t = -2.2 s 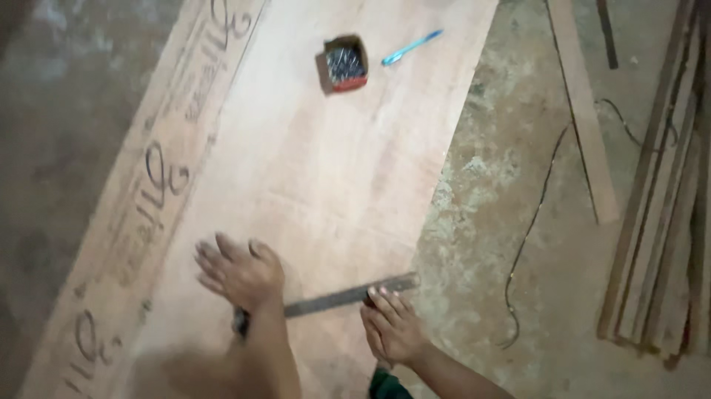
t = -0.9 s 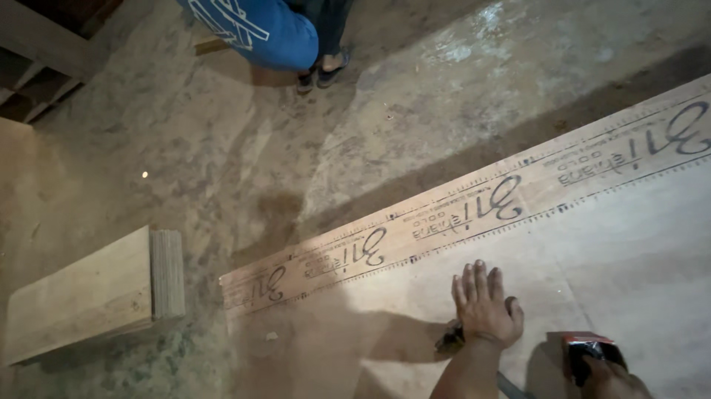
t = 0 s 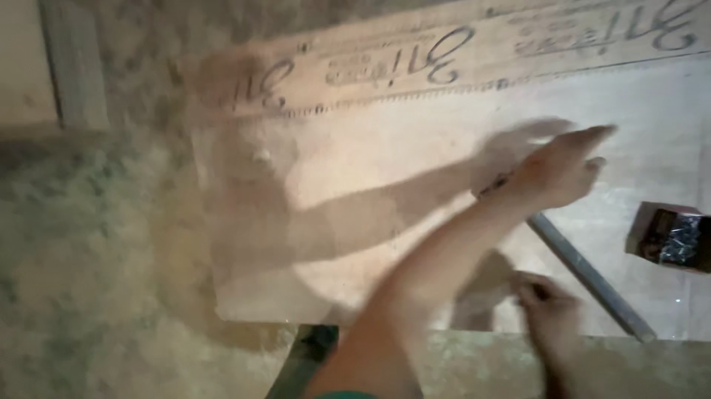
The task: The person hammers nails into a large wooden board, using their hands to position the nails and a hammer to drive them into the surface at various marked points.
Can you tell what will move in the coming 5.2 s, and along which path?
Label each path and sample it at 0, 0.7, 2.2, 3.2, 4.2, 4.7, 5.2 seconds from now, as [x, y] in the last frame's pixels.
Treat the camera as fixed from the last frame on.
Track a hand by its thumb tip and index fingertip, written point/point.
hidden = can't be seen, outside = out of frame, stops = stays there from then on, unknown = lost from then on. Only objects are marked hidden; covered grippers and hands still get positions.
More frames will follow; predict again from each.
hammer: [567, 254] [616, 207] [545, 323] [492, 263] [481, 263] [480, 266] [500, 294]
small metal nail: hidden hidden [402, 217] [435, 227] [444, 216] [444, 219] [438, 219]
left hand: [587, 164]/[602, 123] [396, 252]/[395, 235] [399, 216]/[396, 181] [423, 220]/[444, 197] [430, 215]/[453, 192] [443, 215]/[453, 190] [425, 215]/[418, 197]
right hand: [521, 281]/[523, 276] [646, 263]/[687, 248] [508, 355]/[520, 351] [502, 335]/[516, 307] [494, 335]/[504, 307] [500, 341]/[508, 315] [499, 339]/[508, 319]

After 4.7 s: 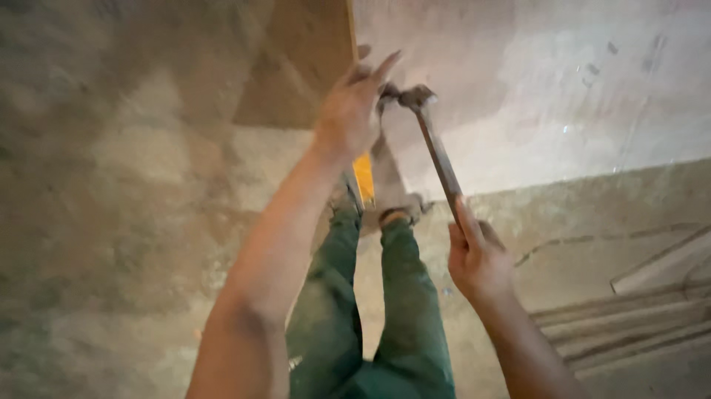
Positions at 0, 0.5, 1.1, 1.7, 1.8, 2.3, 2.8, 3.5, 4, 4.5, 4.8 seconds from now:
hammer: [435, 150] [462, 179] [455, 170] [444, 158] [452, 167] [460, 176] [463, 162] [436, 95] [444, 112] [445, 124] [431, 129]
small metal nail: [587, 82] [587, 82] [587, 82] [587, 82] [587, 82] [471, 69] [393, 60] [325, 163] [355, 107] [359, 92] [364, 92]
left hand: [388, 94]/[400, 53] [367, 98]/[356, 76] [364, 95]/[358, 77] [344, 93]/[312, 67] [343, 84]/[320, 56] [495, 24]/[504, 11] [399, 75]/[395, 59] [327, 165]/[325, 157] [356, 115]/[347, 78] [350, 99]/[354, 50] [350, 99]/[356, 53]
right hand: [453, 229]/[464, 201] [452, 227]/[464, 206] [450, 222]/[460, 200] [458, 229]/[465, 202] [462, 236]/[470, 208] [467, 239]/[477, 211] [468, 228]/[480, 200] [445, 178]/[453, 141] [450, 187]/[462, 153] [460, 205]/[473, 172] [455, 209]/[463, 176]

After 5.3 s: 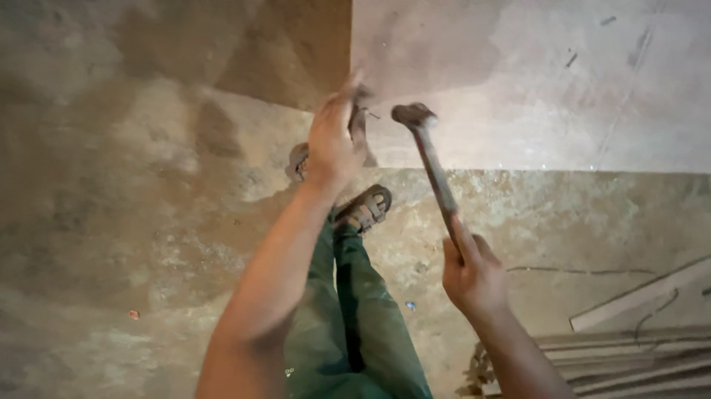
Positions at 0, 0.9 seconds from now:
hammer: [432, 166] [436, 191]
left hand: [360, 110]/[358, 69] [346, 110]/[342, 94]

